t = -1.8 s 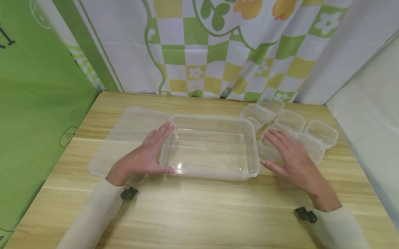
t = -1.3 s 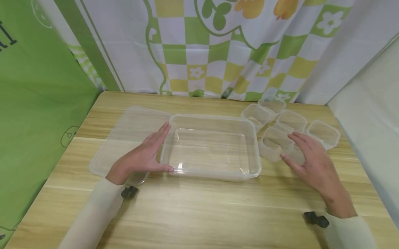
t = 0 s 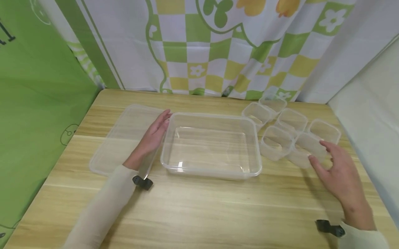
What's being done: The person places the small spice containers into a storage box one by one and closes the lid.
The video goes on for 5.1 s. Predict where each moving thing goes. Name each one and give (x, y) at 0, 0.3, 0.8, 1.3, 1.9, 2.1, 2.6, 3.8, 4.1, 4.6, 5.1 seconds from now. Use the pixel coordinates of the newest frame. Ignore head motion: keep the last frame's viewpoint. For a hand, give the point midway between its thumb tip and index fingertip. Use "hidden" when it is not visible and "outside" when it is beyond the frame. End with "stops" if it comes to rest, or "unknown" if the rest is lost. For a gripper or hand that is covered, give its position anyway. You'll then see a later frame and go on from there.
small clear plastic container: (308, 149) (308, 149) (308, 149) (308, 149) (307, 150) (307, 150) (308, 151) (314, 142) (304, 141) (276, 138) (255, 131)
right hand: (318, 149) (322, 150) (318, 153) (316, 153) (317, 152) (316, 151) (320, 152) (327, 142) (314, 141) (286, 138) (265, 131)

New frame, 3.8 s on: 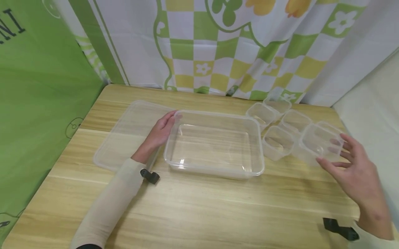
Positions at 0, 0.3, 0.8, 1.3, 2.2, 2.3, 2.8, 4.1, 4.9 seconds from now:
small clear plastic container: (319, 145) (308, 142) (280, 138) (259, 131) (227, 128) (224, 128) (211, 126) (196, 127) (190, 129)
right hand: (331, 145) (318, 143) (290, 139) (269, 131) (235, 126) (232, 125) (218, 122) (203, 122) (199, 125)

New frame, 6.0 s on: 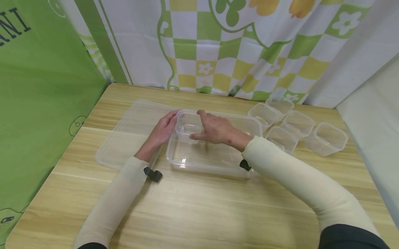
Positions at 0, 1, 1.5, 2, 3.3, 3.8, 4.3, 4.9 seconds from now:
right hand: (197, 125) (218, 119) (252, 120) (276, 130) (289, 152) (289, 153) (290, 154) (295, 152)

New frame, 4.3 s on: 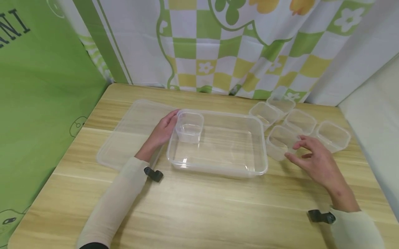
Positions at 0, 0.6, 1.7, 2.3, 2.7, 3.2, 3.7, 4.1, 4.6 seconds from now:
small clear plastic container: (282, 142) (285, 141) (287, 129) (278, 128) (262, 131) (242, 135) (225, 141) (213, 145) (205, 149)
right hand: (292, 153) (296, 152) (300, 140) (292, 141) (276, 144) (255, 146) (237, 152) (225, 154) (216, 158)

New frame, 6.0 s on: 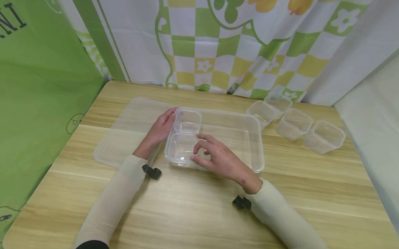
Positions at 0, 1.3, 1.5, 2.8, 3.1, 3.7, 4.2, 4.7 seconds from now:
right hand: (198, 156) (207, 148) (215, 144) (275, 139) (289, 139) (311, 135) (331, 132) (335, 134)

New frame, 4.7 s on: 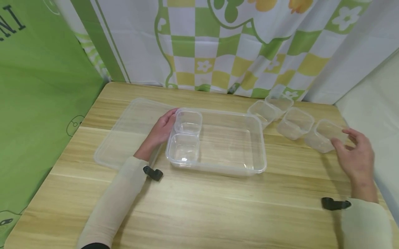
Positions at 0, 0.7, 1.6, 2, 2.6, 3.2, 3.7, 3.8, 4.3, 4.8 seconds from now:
small clear plastic container: (327, 136) (327, 136) (326, 135) (326, 135) (326, 138) (329, 140) (332, 138) (332, 137) (328, 131) (316, 128)
right hand: (337, 133) (333, 142) (331, 143) (332, 145) (334, 146) (336, 149) (341, 149) (342, 148) (340, 144) (326, 143)

